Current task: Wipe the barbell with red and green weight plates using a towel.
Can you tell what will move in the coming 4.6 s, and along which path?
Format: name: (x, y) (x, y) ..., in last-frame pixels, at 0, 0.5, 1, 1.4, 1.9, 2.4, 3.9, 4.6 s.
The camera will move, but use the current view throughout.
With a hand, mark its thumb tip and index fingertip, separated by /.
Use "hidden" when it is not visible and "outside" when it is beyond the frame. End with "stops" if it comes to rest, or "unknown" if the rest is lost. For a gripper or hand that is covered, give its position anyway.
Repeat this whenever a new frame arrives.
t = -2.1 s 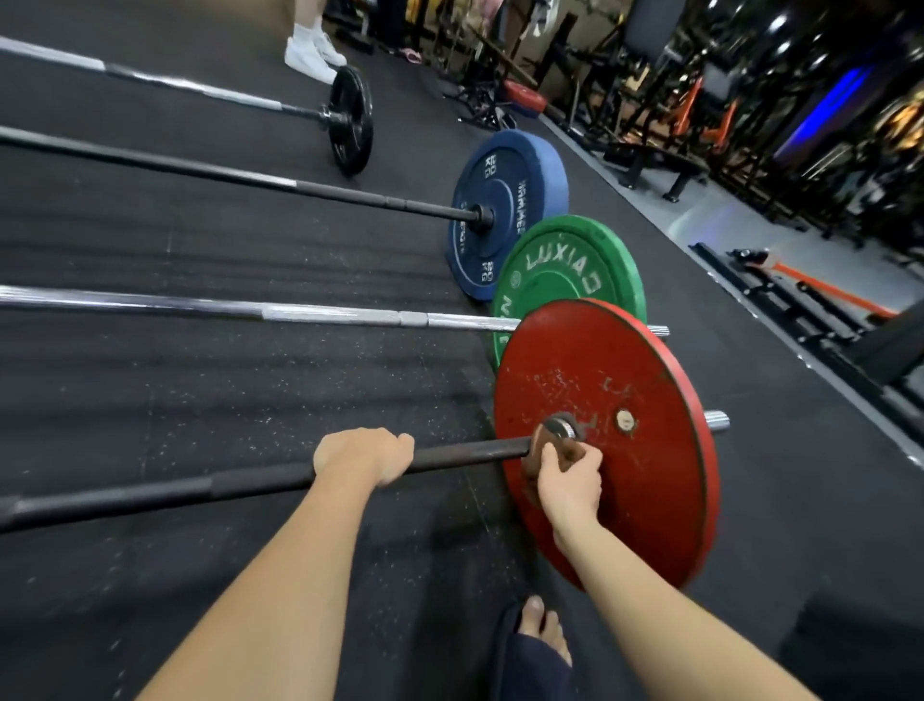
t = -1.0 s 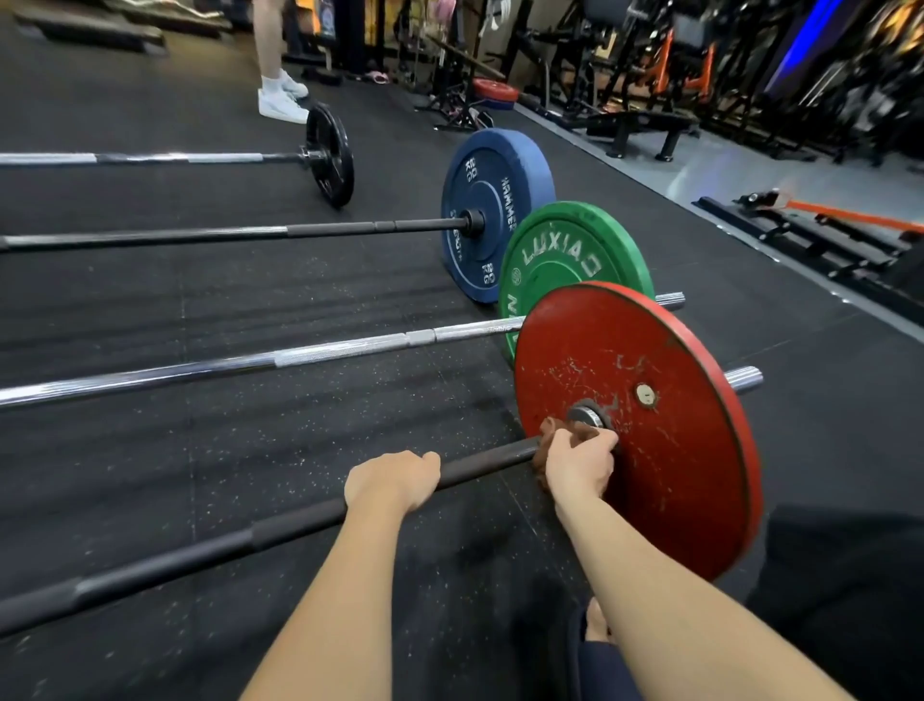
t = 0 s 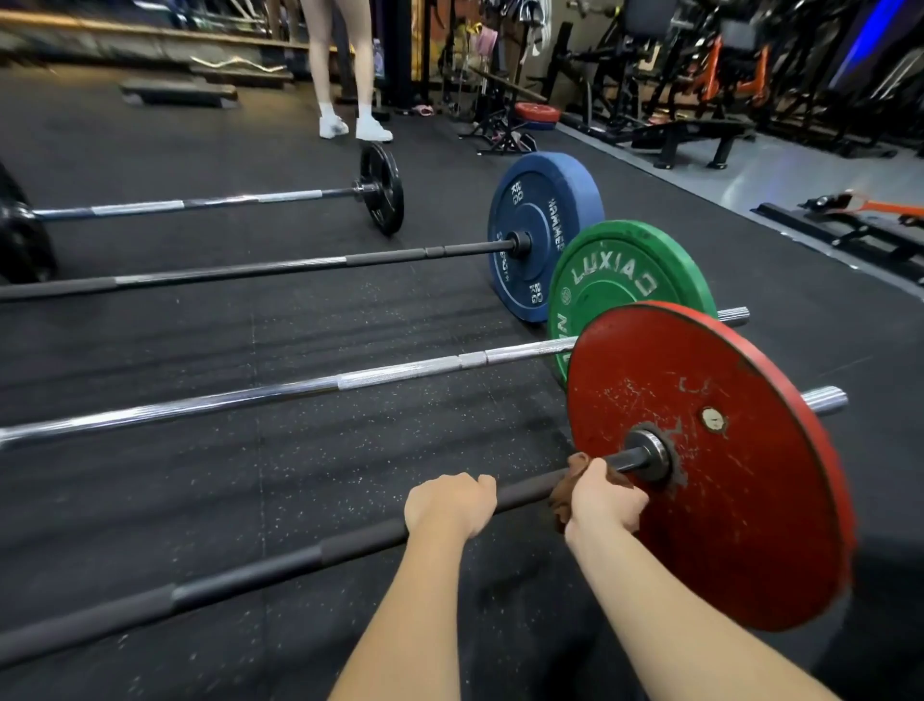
small brown towel: (573, 484) (606, 480) (532, 503) (570, 484) (520, 495) (470, 511) (470, 520) (465, 535)
left hand: (473, 474)/(466, 499) (472, 473)/(470, 505) (471, 475)/(465, 500) (472, 474)/(466, 506) (384, 468)/(350, 493) (361, 509)/(337, 571) (357, 517)/(347, 558) (355, 519)/(349, 557)
right hand: (596, 456)/(610, 476) (623, 461)/(639, 471) (547, 481)/(561, 487) (583, 472)/(600, 478) (523, 480)/(548, 486) (473, 507)/(495, 511) (477, 514)/(497, 511) (463, 534)/(481, 528)

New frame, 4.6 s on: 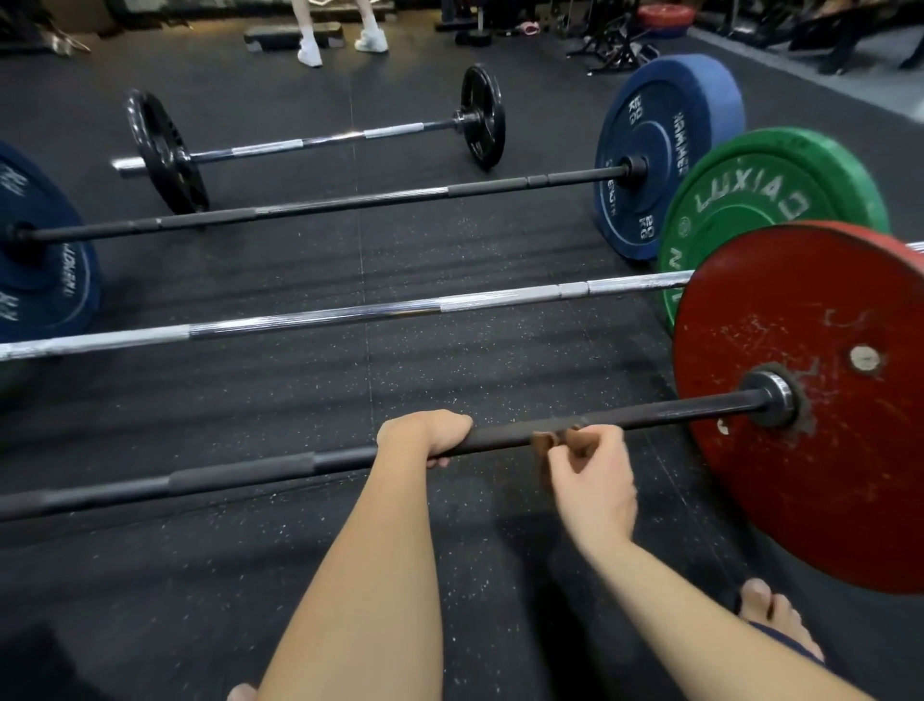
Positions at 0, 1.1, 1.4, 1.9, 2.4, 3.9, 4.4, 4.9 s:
small brown towel: (559, 447) (468, 457) (398, 472) (402, 472) (323, 488) (293, 454) (381, 452) (330, 444)
left hand: (455, 423)/(449, 455) (376, 423)/(377, 464) (375, 423)/(376, 447) (390, 396)/(375, 456) (244, 443)/(255, 412) (289, 442)/(269, 455) (402, 434)/(373, 439) (347, 428)/(321, 438)
right hand: (556, 446)/(575, 441) (468, 456)/(487, 451) (395, 473)/(413, 465) (400, 473)/(417, 464) (329, 450)/(355, 453) (441, 412)/(459, 446) (443, 411)/(451, 434) (451, 415)/(458, 444)

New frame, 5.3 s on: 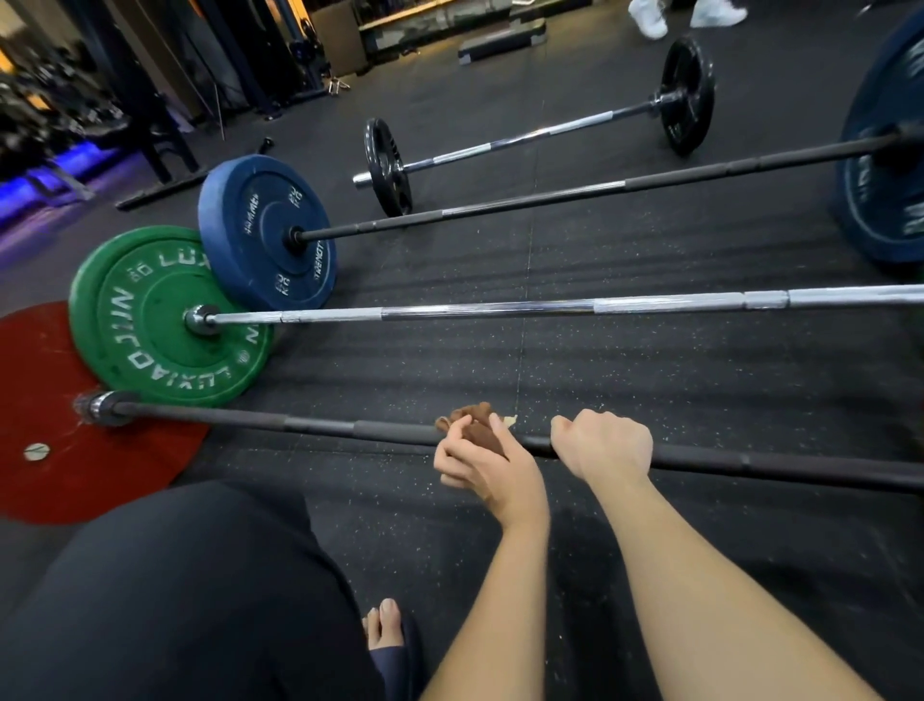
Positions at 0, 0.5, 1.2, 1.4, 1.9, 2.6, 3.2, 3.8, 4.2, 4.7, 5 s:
small brown towel: (475, 429) (421, 423) (474, 425) (451, 419) (377, 426) (338, 419) (357, 426) (345, 422) (283, 420) (350, 426) (315, 425)
left hand: (495, 417)/(471, 421) (436, 412)/(418, 421) (488, 411)/(473, 419) (463, 406)/(442, 412) (395, 416)/(369, 423) (349, 412)/(328, 418) (368, 418)/(353, 425) (357, 414)/(341, 419) (296, 417)/(282, 425) (363, 425)/(347, 430) (323, 421)/(311, 427)
right hand: (580, 420)/(584, 450) (581, 421)/(587, 452) (579, 419)/(589, 451) (577, 419)/(590, 453) (480, 413)/(518, 450) (505, 415)/(523, 435) (415, 408)/(439, 442) (420, 411)/(435, 441) (426, 413)/(436, 431) (437, 423)/(430, 430) (444, 430)/(427, 410)

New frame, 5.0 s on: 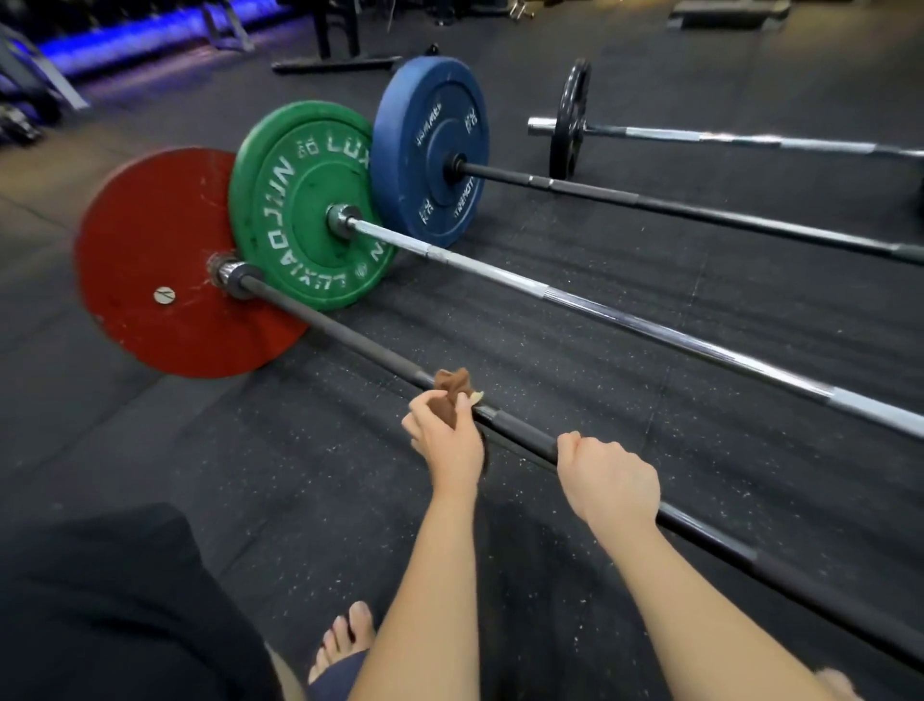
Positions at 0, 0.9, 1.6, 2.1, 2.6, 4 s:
small brown towel: (453, 396) (406, 356) (409, 364) (387, 352) (403, 358) (391, 349)
left hand: (463, 396)/(448, 395) (408, 354)/(396, 350) (423, 368)/(403, 366) (391, 349)/(375, 351) (412, 359)/(396, 362) (395, 347)/(382, 352)
right hand: (598, 467)/(579, 431) (483, 373)/(504, 433) (485, 376)/(501, 419) (483, 379)/(502, 432) (486, 379)/(502, 430) (429, 357)/(449, 397)

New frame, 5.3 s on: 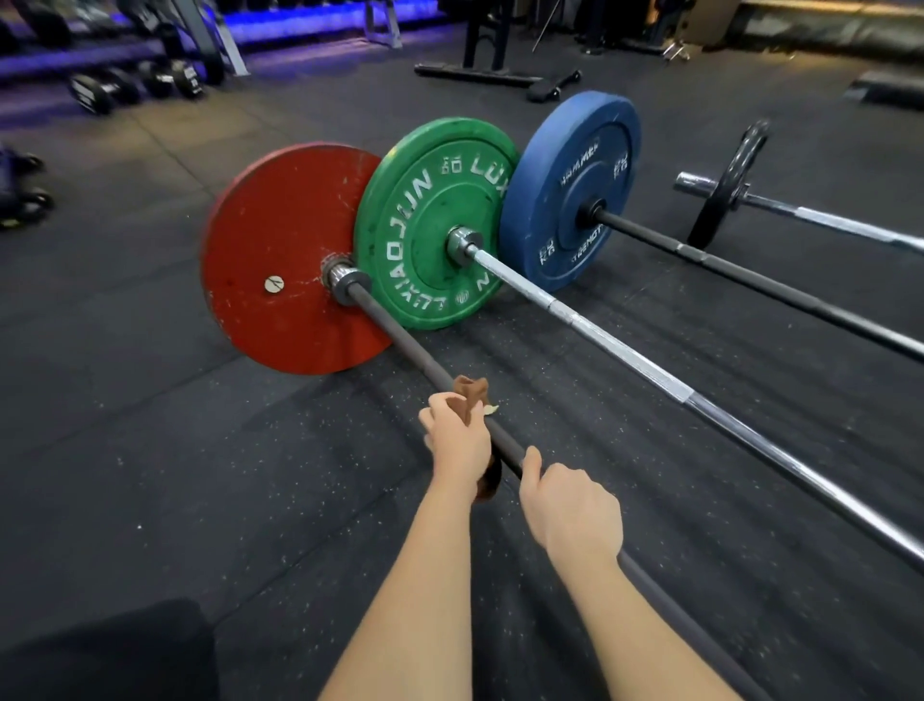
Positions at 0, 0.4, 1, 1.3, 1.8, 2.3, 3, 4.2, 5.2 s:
small brown towel: (471, 402) (482, 413) (443, 375) (424, 354) (420, 345) (438, 361) (388, 312) (392, 321) (386, 287)
left hand: (475, 401)/(462, 401) (485, 414)/(476, 414) (441, 366)/(427, 364) (421, 341)/(405, 339) (420, 340)/(409, 341) (444, 366)/(430, 363) (386, 307)/(374, 308) (390, 321)/(383, 323) (391, 282)/(385, 252)
right hand: (539, 450)/(552, 504) (539, 449)/(548, 501) (542, 451)/(549, 500) (536, 449)/(536, 496) (499, 406)/(496, 387) (492, 399)/(491, 387) (496, 397)/(488, 408) stops

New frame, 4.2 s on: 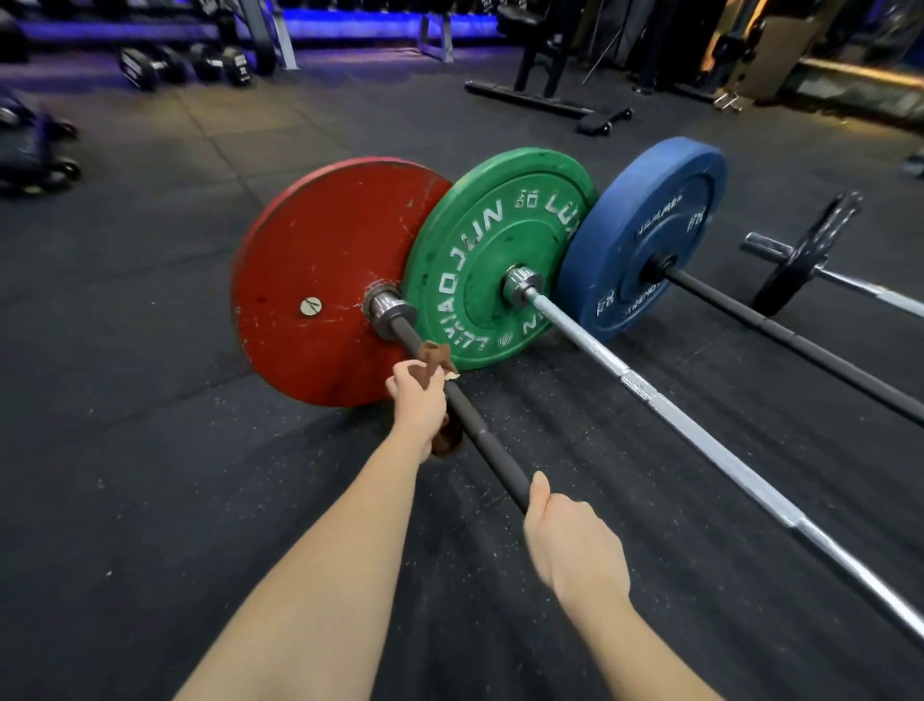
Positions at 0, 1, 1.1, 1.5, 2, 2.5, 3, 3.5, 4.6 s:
small brown towel: (436, 370) (437, 333) (450, 323) (460, 349) (449, 346) (444, 344) (434, 387) (458, 369) (459, 378)
left hand: (434, 370)/(424, 371) (443, 328)/(442, 293) (458, 314)/(463, 289) (452, 348)/(459, 321) (438, 343)/(456, 343) (452, 339)/(446, 330) (488, 366)/(464, 373) (467, 349)/(448, 354) (465, 374)/(467, 365)
right hand: (558, 492)/(542, 493) (564, 497)/(547, 492) (563, 493)/(548, 490) (564, 489)/(544, 495) (546, 474)/(538, 525) (550, 478)/(541, 522) (553, 487)/(537, 505) (555, 486)/(539, 502) (557, 487)/(542, 487)

